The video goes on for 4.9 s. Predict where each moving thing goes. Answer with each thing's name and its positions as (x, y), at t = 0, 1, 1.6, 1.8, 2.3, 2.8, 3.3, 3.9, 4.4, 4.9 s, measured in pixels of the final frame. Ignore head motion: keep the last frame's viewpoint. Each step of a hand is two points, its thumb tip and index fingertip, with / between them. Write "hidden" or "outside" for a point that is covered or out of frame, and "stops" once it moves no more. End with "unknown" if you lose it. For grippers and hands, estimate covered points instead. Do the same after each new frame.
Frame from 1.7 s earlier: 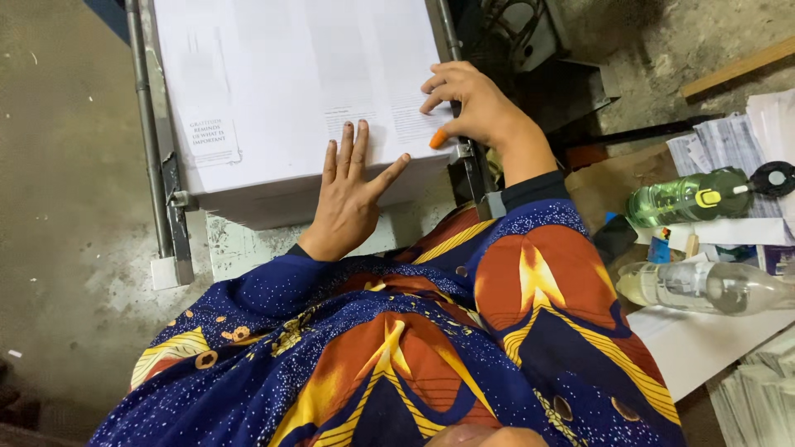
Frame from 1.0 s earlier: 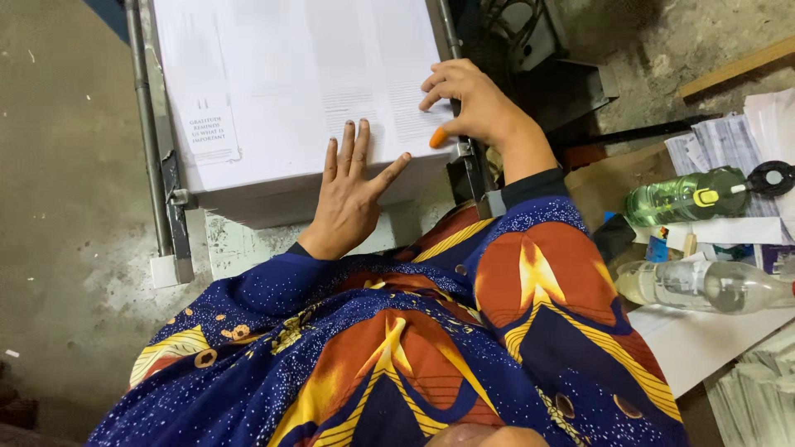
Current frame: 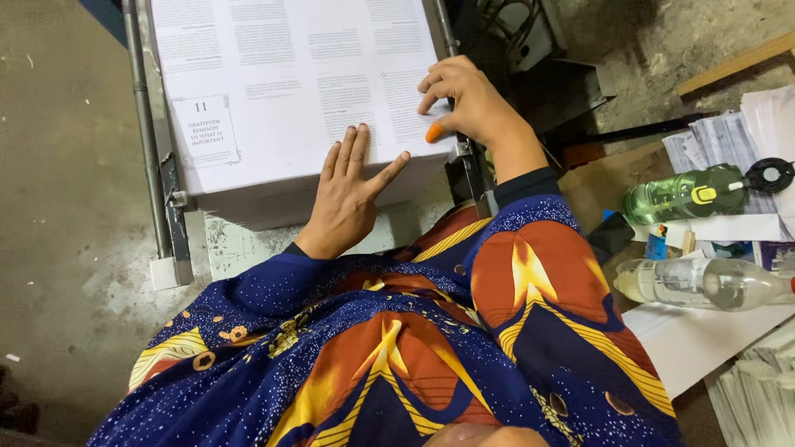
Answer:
right hand: (425, 143)/(422, 114) (425, 130)/(425, 112) (426, 138)/(424, 114) (429, 137)/(423, 112) (426, 140)/(425, 113) (441, 150)/(420, 108) (436, 144)/(423, 110) (437, 139)/(423, 109) (439, 140)/(427, 112) (450, 138)/(417, 108)

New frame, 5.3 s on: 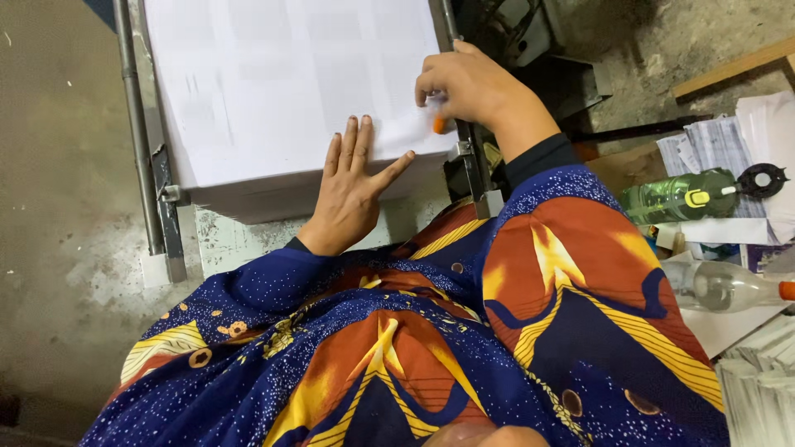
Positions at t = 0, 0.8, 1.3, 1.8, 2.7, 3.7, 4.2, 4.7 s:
right hand: (443, 124)/(426, 109) (446, 147)/(426, 109) (440, 130)/(428, 109) (436, 127)/(430, 113) (446, 140)/(427, 109) (438, 113)/(430, 111) (446, 146)/(427, 111) (442, 147)/(423, 109)

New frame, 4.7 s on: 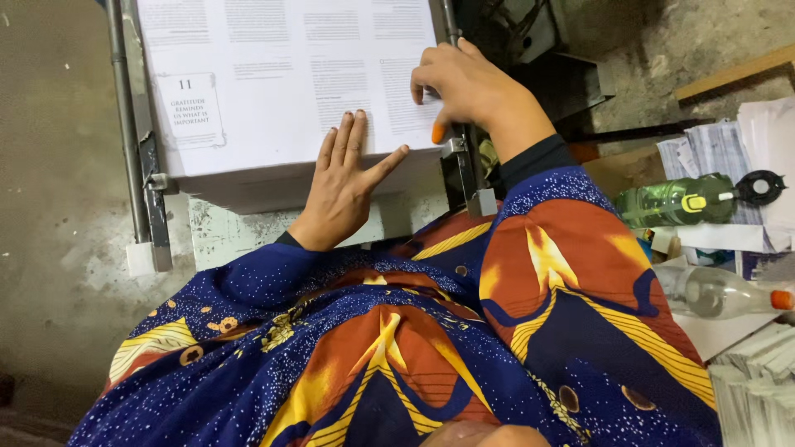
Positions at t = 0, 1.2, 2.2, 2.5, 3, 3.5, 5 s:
large printed paper sheet: (292, 79) (283, 66) stops
left hand: (359, 181)/(406, 146) (351, 181)/(400, 142) (348, 180)/(405, 146) (349, 178)/(402, 143) (352, 176)/(404, 143) (356, 176)/(404, 145) (378, 156)/(393, 111)
right hand: (439, 141)/(421, 101) (434, 125)/(423, 103) (443, 136)/(426, 105) (432, 106)/(427, 104) (431, 119)/(426, 104) (443, 136)/(420, 98) (431, 122)/(425, 100)

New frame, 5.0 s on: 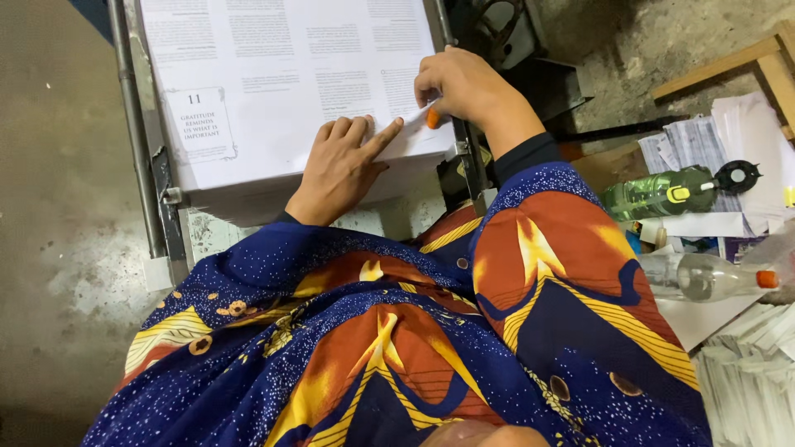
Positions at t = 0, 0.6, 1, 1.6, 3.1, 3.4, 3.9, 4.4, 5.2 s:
left hand: (384, 162)/(400, 118) (362, 160)/(409, 144) (360, 162)/(407, 150) (363, 158)/(408, 156) (358, 156)/(408, 150) (366, 160)/(406, 153) (359, 160)/(408, 150) (365, 159)/(408, 151) (357, 164)/(405, 152)
right hand: (432, 129)/(427, 108) (439, 131)/(428, 110) (439, 113)/(425, 106) (432, 121)/(426, 106) (438, 132)/(420, 106) (444, 143)/(418, 104) stops

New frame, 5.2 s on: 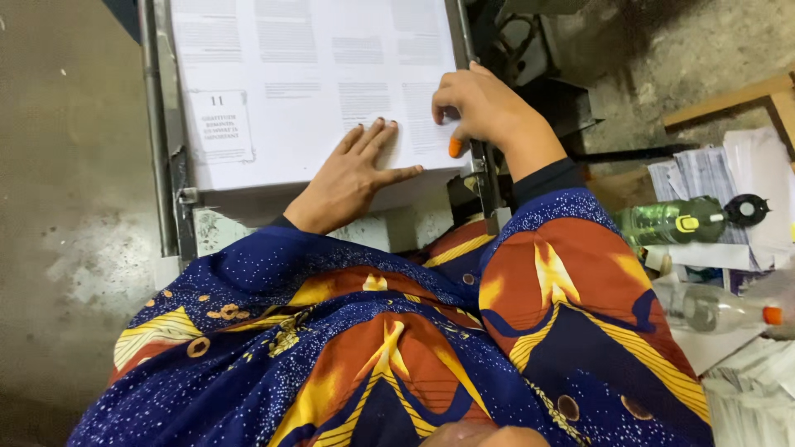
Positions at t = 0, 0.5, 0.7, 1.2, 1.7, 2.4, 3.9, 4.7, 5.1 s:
large printed paper sheet: (318, 87) (320, 80) (320, 89) (318, 92) (316, 91) (316, 91) (317, 102) stops
right hand: (457, 157)/(444, 125) (448, 124)/(445, 121) (450, 145)/(442, 125) (449, 143)/(446, 126) (460, 161)/(441, 122) (458, 162)/(439, 123) (451, 129)/(453, 125) (448, 134)/(451, 126) (457, 164)/(442, 123)

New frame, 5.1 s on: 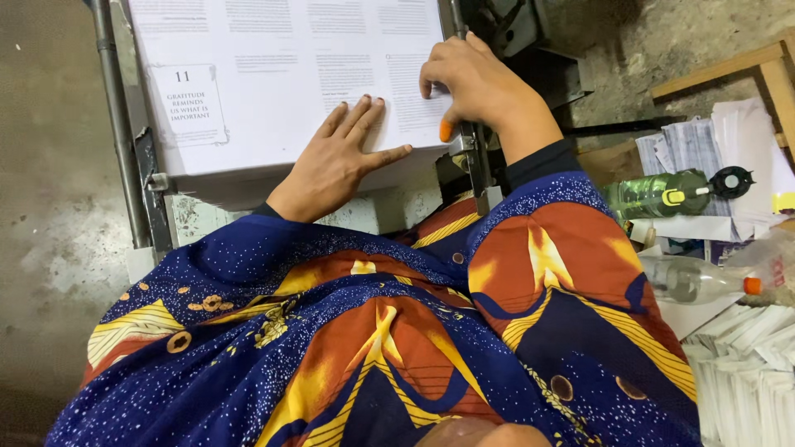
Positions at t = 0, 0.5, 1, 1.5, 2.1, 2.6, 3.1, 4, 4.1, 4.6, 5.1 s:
large printed paper sheet: (292, 78) (292, 76) (291, 74) (292, 77) (292, 77) (295, 82) (292, 95) stops
right hand: (446, 142)/(430, 98) (445, 137)/(432, 101) (440, 102)/(436, 95) (445, 136)/(432, 101) (444, 139)/(432, 101) (442, 131)/(432, 101) (439, 119)/(434, 99) (443, 137)/(433, 102) (445, 138)/(432, 101) (439, 124)/(435, 102) (438, 118)/(434, 101)

